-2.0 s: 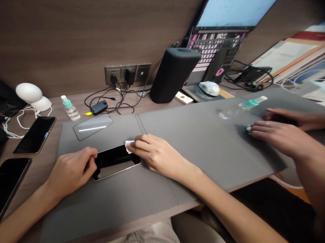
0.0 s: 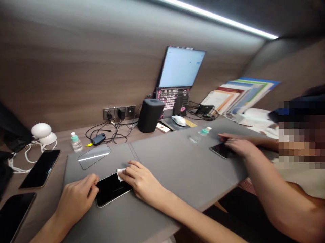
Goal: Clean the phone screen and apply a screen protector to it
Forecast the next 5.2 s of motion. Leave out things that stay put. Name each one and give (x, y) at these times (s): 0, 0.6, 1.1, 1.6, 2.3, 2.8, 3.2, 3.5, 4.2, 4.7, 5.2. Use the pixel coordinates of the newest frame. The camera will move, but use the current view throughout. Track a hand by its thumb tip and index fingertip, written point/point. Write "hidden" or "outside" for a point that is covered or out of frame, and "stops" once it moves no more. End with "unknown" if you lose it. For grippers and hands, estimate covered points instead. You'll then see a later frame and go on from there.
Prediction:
small white cleaning wipe: (121, 174) (129, 189) (125, 173) (124, 175) (123, 181) (119, 194) (110, 179) (115, 197) (110, 196) (101, 199) (96, 191)
left hand: (92, 182)/(95, 186) (89, 181)/(93, 185) (89, 179)/(92, 182) (88, 179)/(93, 180) (88, 179)/(92, 181) (91, 181)/(94, 181) (85, 177)/(90, 180) (87, 179)/(91, 181) (89, 180)/(87, 191) (89, 179)/(84, 191) (88, 178)/(83, 189)
right hand: (132, 180)/(119, 175) (141, 194)/(126, 190) (131, 179)/(124, 174) (138, 177)/(121, 177) (134, 182)/(117, 183) (129, 200)/(117, 192) (122, 177)/(108, 177) (125, 206)/(112, 199) (122, 200)/(107, 199) (107, 210)/(103, 204) (98, 204)/(96, 198)

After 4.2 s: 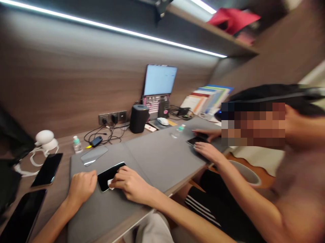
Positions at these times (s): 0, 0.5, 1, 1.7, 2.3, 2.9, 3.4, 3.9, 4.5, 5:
small white cleaning wipe: (111, 184) (104, 186) (101, 180) (107, 178) (142, 160) (136, 158) (122, 171) (130, 161) (135, 167) (135, 162)
left hand: (92, 175)/(91, 184) (92, 173)/(88, 183) (91, 172)/(88, 181) (93, 173)/(88, 180) (93, 167)/(91, 173) (91, 158)/(88, 163) (94, 159)/(91, 165) stops
right hand: (120, 185)/(108, 186) (109, 194)/(105, 190) (101, 191)/(99, 187) (110, 189)/(106, 186) (141, 157)/(135, 157) (138, 157)/(132, 156) (124, 172)/(118, 175) (132, 160)/(127, 161) (133, 163)/(130, 164) (133, 160)/(128, 160)

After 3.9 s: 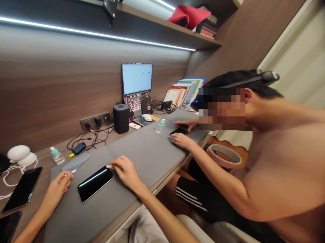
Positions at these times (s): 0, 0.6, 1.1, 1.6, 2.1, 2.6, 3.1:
small white cleaning wipe: (109, 167) (112, 173) (114, 167) (116, 166) (117, 156) (119, 154) (119, 154)
clear glass screen protector: (76, 163) (76, 163) (76, 163) (76, 163) (79, 165) (95, 161) (96, 173)
right hand: (114, 165)/(109, 166) (114, 168)/(111, 170) (115, 164)/(110, 165) (119, 163)/(112, 162) (115, 152)/(110, 158) (110, 139)/(100, 149) (108, 148)/(102, 166)

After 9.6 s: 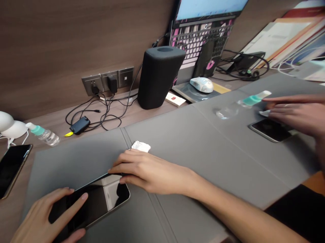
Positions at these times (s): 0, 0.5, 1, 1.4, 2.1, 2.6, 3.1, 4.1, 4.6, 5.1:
small white cleaning wipe: (141, 146) (141, 146) (141, 146) (141, 146) (141, 146) (141, 146) (141, 146) (133, 156) (135, 165) (108, 190)
clear glass screen protector: (91, 198) (91, 198) (92, 198) (97, 201) (92, 200) (94, 203) (92, 203) (111, 182) stops
right hand: (119, 182)/(108, 175) (119, 185)/(108, 174) (119, 184)/(108, 176) (119, 183)/(109, 177) (119, 182)/(109, 175) (121, 181)/(109, 174) (121, 181)/(110, 174) (134, 153)/(127, 146) (128, 174)/(124, 174) (111, 209)/(97, 208)

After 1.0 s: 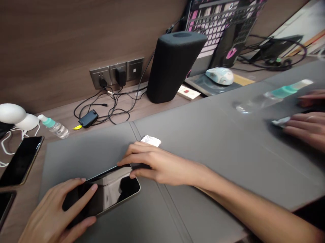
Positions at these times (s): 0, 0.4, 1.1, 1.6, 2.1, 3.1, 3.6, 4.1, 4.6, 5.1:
small white cleaning wipe: (151, 141) (151, 141) (151, 141) (151, 141) (151, 141) (143, 149) (145, 158) (117, 181) (128, 180) (144, 162)
clear glass screen protector: (101, 188) (105, 191) (101, 190) (103, 193) (101, 193) (118, 175) stops
left hand: (88, 217)/(93, 187) (92, 218)/(89, 179) (89, 215)/(88, 178) (87, 214)/(86, 178) (87, 212)/(87, 176) (92, 210)/(87, 178) (91, 214)/(86, 192) (93, 216)/(90, 193) (93, 216)/(92, 195) (93, 214)/(97, 195)
right hand: (129, 176)/(118, 167) (129, 175)/(119, 169) (129, 174)/(119, 166) (131, 173)/(119, 166) (132, 173)/(120, 166) (145, 146)/(137, 139) (140, 167)/(135, 166) (122, 199)/(108, 197) (134, 195)/(120, 190) (147, 175)/(137, 166)

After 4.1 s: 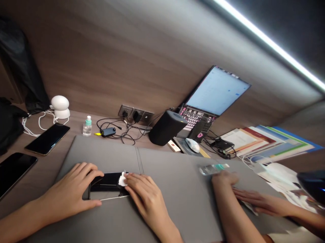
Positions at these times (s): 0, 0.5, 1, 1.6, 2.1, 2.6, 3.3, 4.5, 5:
small white cleaning wipe: (123, 180) (129, 183) (142, 176) (139, 173) (138, 175) (138, 175) (138, 176) (142, 202) (141, 207)
left hand: (97, 199)/(102, 179) (96, 199)/(102, 181) (97, 197)/(110, 181) (116, 199)/(114, 180) (129, 191)/(127, 177) (132, 189)/(128, 177) (131, 190)/(127, 177) (128, 192)/(128, 179) (131, 191)/(128, 179)
right hand: (130, 187)/(123, 182) (137, 190)/(130, 181) (146, 182)/(141, 173) (148, 182)/(140, 173) (151, 185)/(142, 173) (151, 187)/(142, 173) (149, 185)/(141, 173) (146, 197)/(134, 183) (144, 200)/(134, 183)

